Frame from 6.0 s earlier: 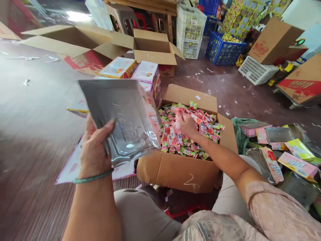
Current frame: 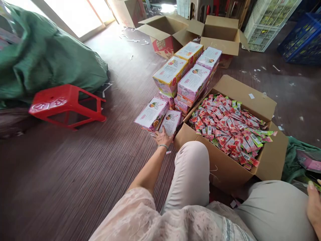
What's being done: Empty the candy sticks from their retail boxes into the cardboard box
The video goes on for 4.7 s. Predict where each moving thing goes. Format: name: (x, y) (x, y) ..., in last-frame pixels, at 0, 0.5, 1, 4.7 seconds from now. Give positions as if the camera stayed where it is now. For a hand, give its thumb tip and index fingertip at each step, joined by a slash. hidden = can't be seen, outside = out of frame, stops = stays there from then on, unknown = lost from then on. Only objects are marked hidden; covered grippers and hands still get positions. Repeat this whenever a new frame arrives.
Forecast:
purple passion fruit candy box: (152, 113) (152, 112) (164, 112) (253, 102)
left hand: (173, 132)/(163, 128) (159, 122)/(147, 114) (157, 122)/(156, 121) (241, 90)/(240, 100)

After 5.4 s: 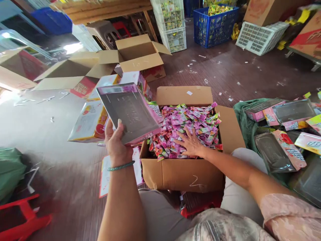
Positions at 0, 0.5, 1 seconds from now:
purple passion fruit candy box: (128, 112) (134, 121) (144, 126)
left hand: (125, 120)/(120, 115) (112, 133)/(116, 132) (119, 132)/(124, 131)
right hand: (181, 152)/(174, 139) (173, 140)/(166, 132) (161, 135)/(154, 127)

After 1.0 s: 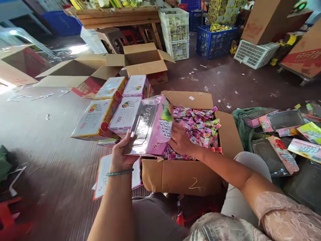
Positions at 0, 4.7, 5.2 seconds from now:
purple passion fruit candy box: (135, 173) (134, 164) (131, 171)
left hand: (128, 129)/(131, 129) (143, 173)/(133, 169) (143, 183)/(125, 179)

